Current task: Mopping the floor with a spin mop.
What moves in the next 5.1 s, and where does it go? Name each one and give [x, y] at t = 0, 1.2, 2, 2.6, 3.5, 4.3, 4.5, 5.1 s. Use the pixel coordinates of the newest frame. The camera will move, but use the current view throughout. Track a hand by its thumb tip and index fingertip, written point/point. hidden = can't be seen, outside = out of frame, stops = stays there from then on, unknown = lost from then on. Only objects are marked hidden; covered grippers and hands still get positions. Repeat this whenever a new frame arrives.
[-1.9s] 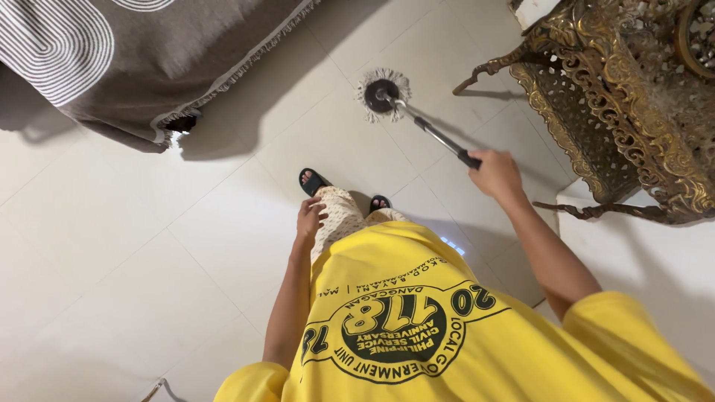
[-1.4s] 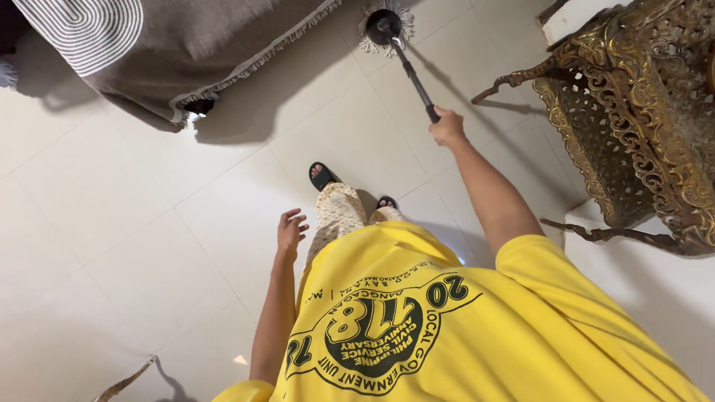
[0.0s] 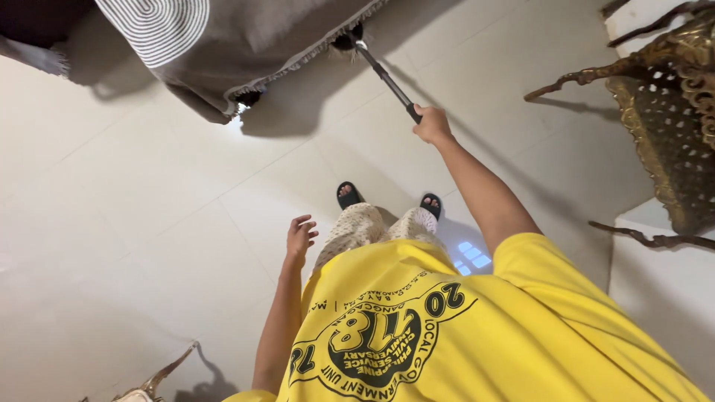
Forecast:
spin mop with metal handle: [380, 70] [416, 212] [348, 125] [390, 221] [437, 162] [413, 173] [360, 207] [340, 240]
left hand: [310, 224]/[309, 217] [334, 255]/[334, 247] [318, 191]/[322, 185] [394, 283]/[391, 259] [405, 204]/[402, 179] [357, 213]/[364, 195] [290, 241]/[299, 218] [275, 268]/[281, 246]
right hand: [415, 130]/[415, 105] [470, 270]/[472, 251] [380, 188]/[386, 173] [369, 297]/[421, 271] [423, 301]/[427, 294] [388, 337]/[391, 329] [371, 335]/[375, 327] [354, 351]/[357, 345]

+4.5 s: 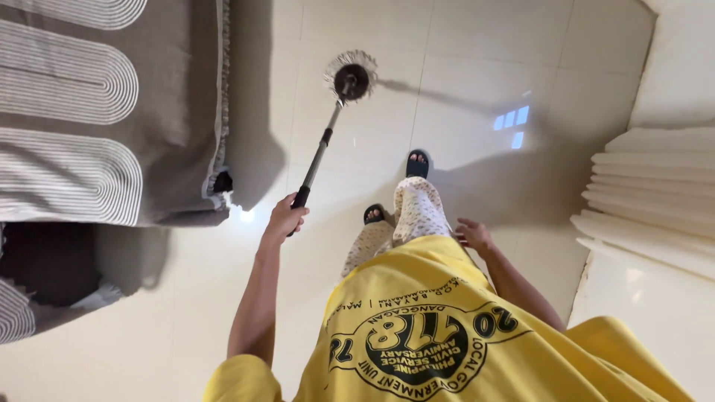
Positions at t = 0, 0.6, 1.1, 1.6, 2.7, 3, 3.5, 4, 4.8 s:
spin mop with metal handle: [327, 135] [333, 168] [375, 26] [377, 31] [412, 79] outside [447, 36] [420, 203] [476, 50]
left hand: [307, 211]/[299, 193] [311, 235]/[303, 219] [367, 83]/[359, 74] [370, 103]/[363, 82] [387, 140]/[379, 129] [440, 43]/[433, 36] [426, 104]/[416, 92] [398, 279]/[386, 259] [457, 110]/[447, 99]
right hand: [460, 226]/[458, 220] [463, 253]/[463, 248] [506, 221]/[505, 214] [509, 242]/[507, 236] [510, 249]/[509, 247] [559, 237]/[555, 230] [579, 235]/[574, 227] [538, 270]/[535, 264] [591, 256]/[584, 248]

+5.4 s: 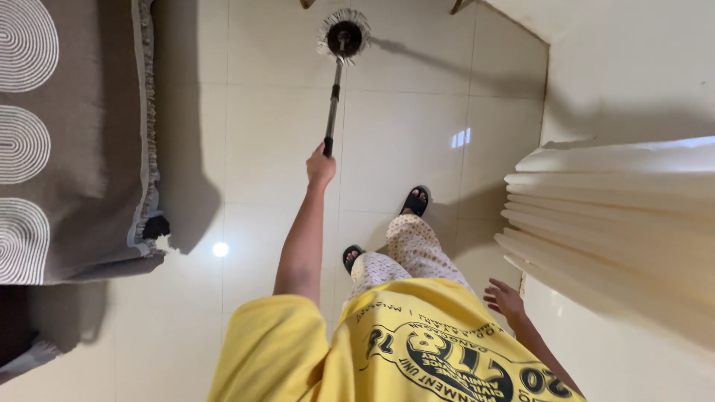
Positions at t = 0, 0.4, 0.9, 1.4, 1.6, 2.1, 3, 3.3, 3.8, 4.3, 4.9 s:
spin mop with metal handle: [335, 92] [321, 217] [337, 204] [382, 71] [395, 39] [371, 119] [363, 194] [400, 111] [440, 49] [460, 76] [464, 240]
left hand: [329, 158]/[323, 142] [295, 293]/[288, 271] [313, 273]/[307, 256] [367, 125]/[364, 113] [385, 94]/[377, 82] [348, 183]/[342, 165] [331, 264]/[326, 244] [375, 170]/[369, 154] [437, 111]/[430, 98] [431, 158]/[432, 148] [342, 237]/[345, 226]
right hand: [493, 289]/[491, 279] [452, 294]/[451, 284] [461, 291]/[459, 283] [495, 287]/[493, 279] [503, 280]/[500, 272] [482, 282]/[480, 274] [455, 292]/[452, 284] [482, 282]/[480, 273] [471, 151]/[462, 150] [476, 144]/[482, 127] [484, 326]/[492, 307]

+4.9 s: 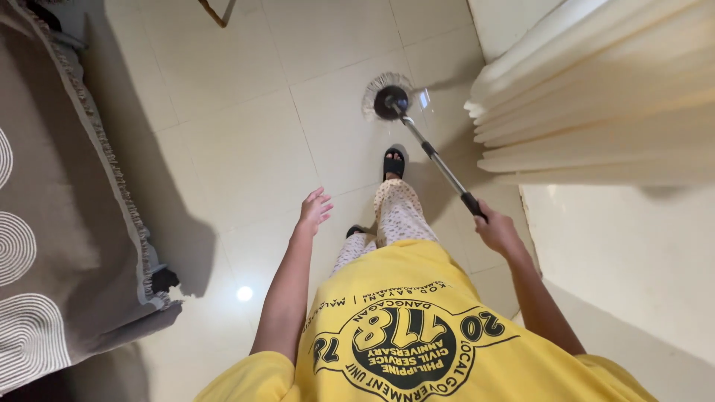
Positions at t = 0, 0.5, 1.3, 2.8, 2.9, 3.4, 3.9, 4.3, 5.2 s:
spin mop with metal handle: [428, 148] [416, 110] [409, 10] outside outside [517, 20] [568, 133] [564, 108] outside
left hand: [321, 197]/[322, 189] [318, 194]/[319, 187] [302, 192]/[301, 186] [375, 191]/[372, 184] [386, 187]/[382, 181] [399, 177]/[396, 172] [418, 154]/[415, 149] [409, 161]/[407, 155] [398, 175]/[393, 170]
right hand: [475, 217]/[477, 199] [449, 168]/[454, 151] [444, 65]/[437, 48] [499, 46]/[499, 36] [499, 32]/[498, 23] [550, 78]/[546, 60] [614, 206]/[611, 186] [606, 178]/[613, 162] [543, 44]/[547, 30]

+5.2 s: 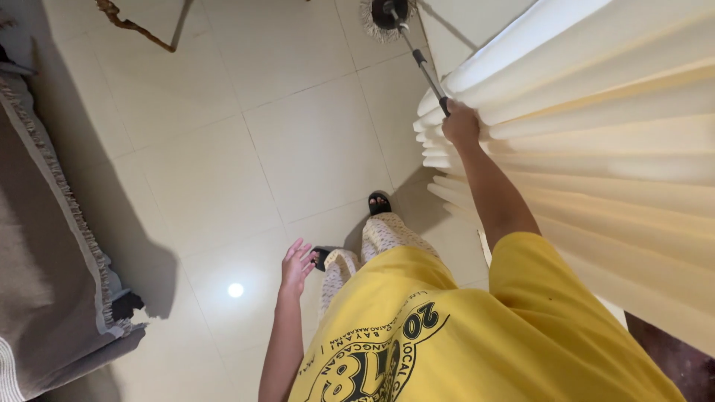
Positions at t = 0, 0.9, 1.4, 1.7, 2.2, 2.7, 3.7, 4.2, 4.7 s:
spin mop with metal handle: [419, 57] [450, 241] [448, 167] [432, 99] [412, 68] [397, 195] [353, 269] [303, 135] [303, 209]
left hand: [300, 248]/[301, 239] [305, 251]/[309, 239] [315, 244]/[317, 234] [309, 244]/[310, 233] [306, 264]/[305, 254] [291, 321]/[291, 307] [259, 366]/[261, 351] [225, 332]/[230, 319] [220, 344]/[224, 331]
right hand: [444, 116]/[449, 102] [479, 324]/[487, 299] [480, 235]/[484, 213] [458, 159]/[460, 140] [432, 122]/[434, 119] [424, 252]/[424, 231] [399, 322]/[392, 298] [337, 183]/[334, 165] [346, 266]/[339, 244]

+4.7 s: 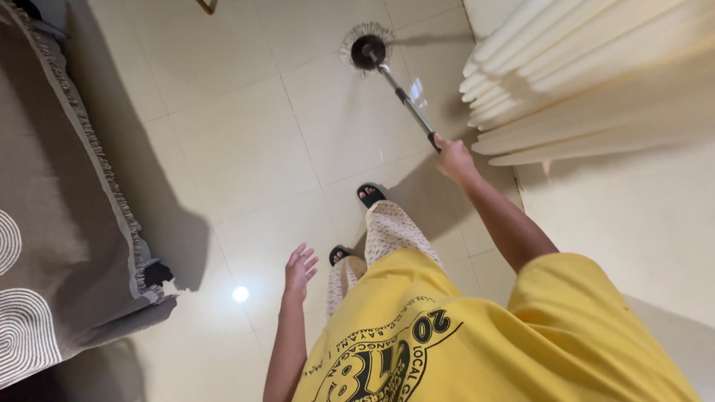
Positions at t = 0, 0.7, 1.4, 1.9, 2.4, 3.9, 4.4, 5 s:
spin mop with metal handle: [401, 95] [403, 182] [367, 48] [384, 111] [393, 183] [323, 138] [321, 233] [359, 220]
left hand: [305, 253]/[304, 244] [299, 271]/[299, 260] [295, 250]/[293, 242] [298, 246]/[298, 236] [290, 253]/[292, 242] [249, 270]/[252, 259] [306, 257]/[314, 245] [372, 249]/[390, 261]
right hand: [445, 154]/[436, 134] [460, 239]/[446, 217] [394, 91]/[394, 91] [433, 173]/[420, 150] [437, 238]/[440, 211] [360, 201]/[355, 177] [347, 302]/[344, 274] [370, 281]/[371, 265]

